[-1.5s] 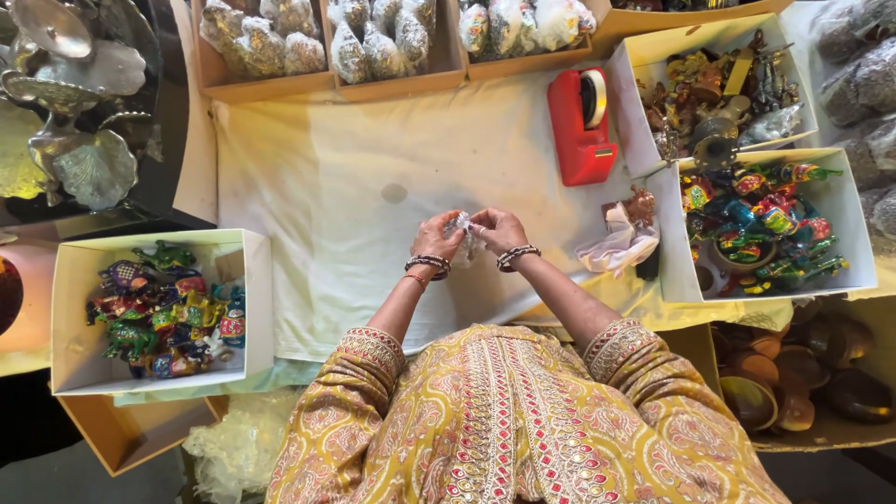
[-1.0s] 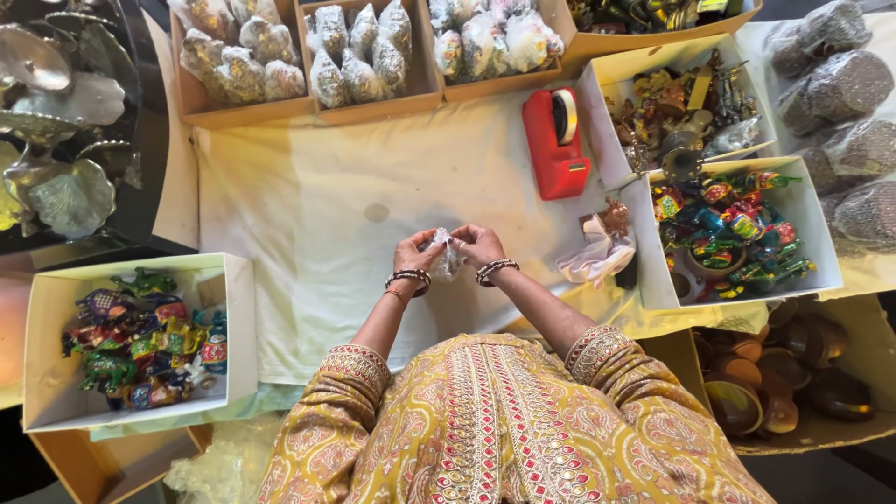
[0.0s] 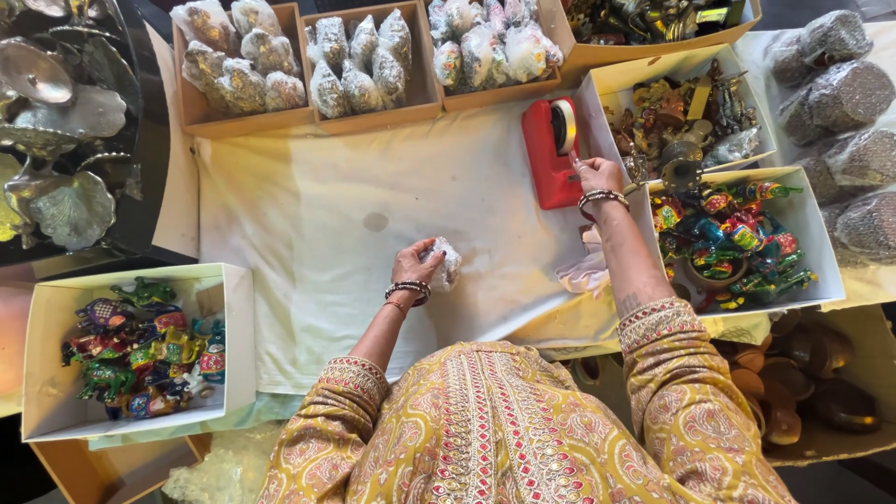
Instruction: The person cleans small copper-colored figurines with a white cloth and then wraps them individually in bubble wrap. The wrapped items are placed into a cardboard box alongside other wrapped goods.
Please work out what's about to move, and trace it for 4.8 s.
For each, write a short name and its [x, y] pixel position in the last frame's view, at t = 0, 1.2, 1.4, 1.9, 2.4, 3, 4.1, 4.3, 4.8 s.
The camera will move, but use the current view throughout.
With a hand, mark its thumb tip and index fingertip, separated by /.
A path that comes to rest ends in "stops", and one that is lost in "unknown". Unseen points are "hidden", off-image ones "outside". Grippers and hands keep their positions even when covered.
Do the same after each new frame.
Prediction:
small bubble-wrapped copper figurine: [442, 263] [444, 261] [444, 259] [440, 261] [442, 262] [444, 262] [438, 259] [440, 260] [450, 246]
left hand: [443, 254]/[433, 238] [443, 253]/[435, 237] [444, 253]/[431, 237] [442, 258]/[438, 247] [438, 258]/[439, 250] [437, 257]/[439, 251] [441, 292]/[433, 246] [429, 282]/[433, 247] [453, 250]/[441, 234]
right hand: [576, 162]/[579, 169] [513, 211]/[513, 218] [452, 244]/[456, 251] [445, 252]/[454, 257] [446, 253]/[461, 258] [453, 255]/[463, 266] [487, 264]/[487, 267] [487, 264]/[487, 267] [482, 268]/[480, 271]

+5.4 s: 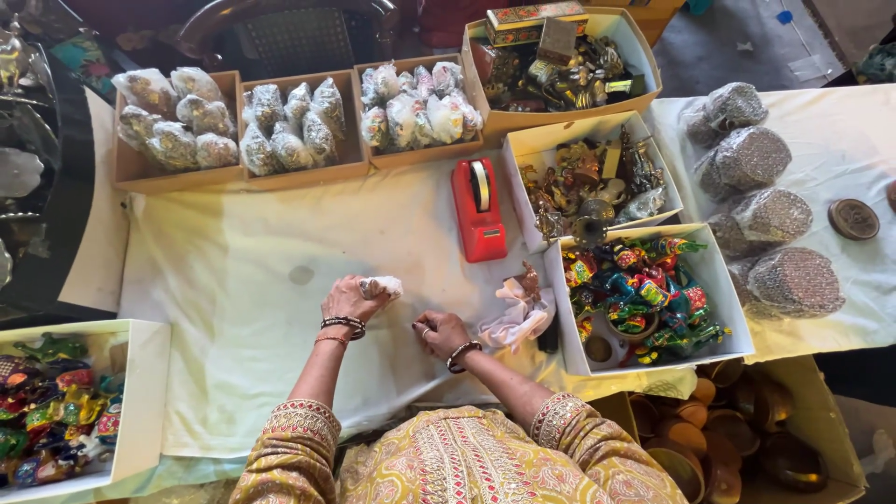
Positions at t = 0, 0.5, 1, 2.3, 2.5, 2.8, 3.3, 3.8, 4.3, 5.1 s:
small bubble-wrapped copper figurine: [379, 288] [381, 285] [395, 289] [397, 291] [396, 296] [396, 296] [387, 300] [384, 201] [375, 145] [366, 153]
left hand: [390, 294]/[368, 289] [389, 302]/[372, 283] [388, 310]/[382, 284] [392, 312]/[383, 284] [377, 320]/[367, 282] [325, 318]/[313, 286] [322, 306]/[315, 282] [319, 307]/[313, 285] stops
right hand: [416, 325]/[415, 329] [420, 317]/[419, 320] [431, 313]/[431, 318] [438, 307]/[438, 313] [438, 310]/[438, 317] [432, 299]/[444, 303] [388, 306]/[379, 287] [373, 196]/[395, 186] [362, 139]/[380, 131] [365, 267]/[364, 245]

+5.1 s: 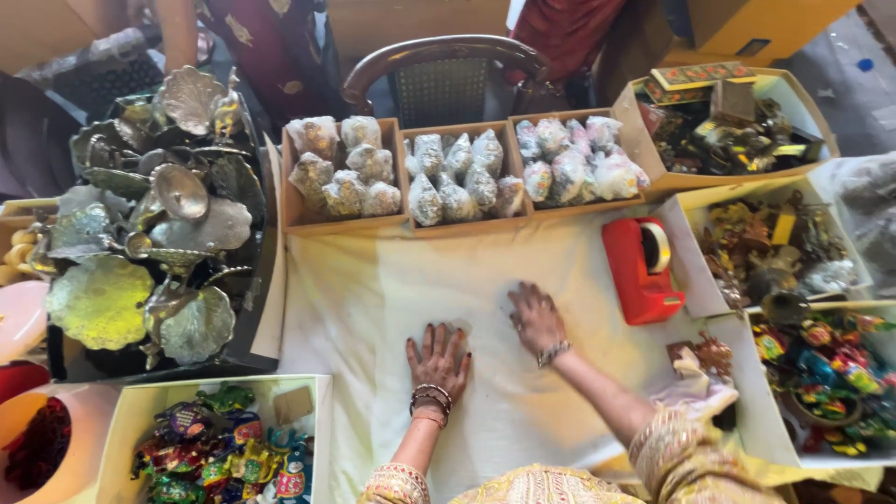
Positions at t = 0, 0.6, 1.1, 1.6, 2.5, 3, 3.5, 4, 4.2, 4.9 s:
pinkish-white cleaning cloth: [696, 385] [696, 385] [718, 397] [684, 400] [724, 424] [720, 430] [710, 428] [706, 456] [707, 484] outside
left hand: [466, 356]/[457, 329] [465, 353]/[455, 326] [460, 352]/[451, 323] [552, 408]/[537, 371] [594, 432]/[576, 395] [597, 438]/[585, 405] [597, 445]/[586, 409] outside/[517, 495] outside/[499, 503] outside
right hand: [512, 315]/[511, 292] [642, 414]/[662, 390] [666, 418]/[681, 398] [661, 420]/[656, 411] [701, 423]/[689, 394] [705, 434]/[686, 418] [680, 438]/[678, 409] [696, 455]/[685, 442] [689, 496]/[678, 466] outside/[681, 503]

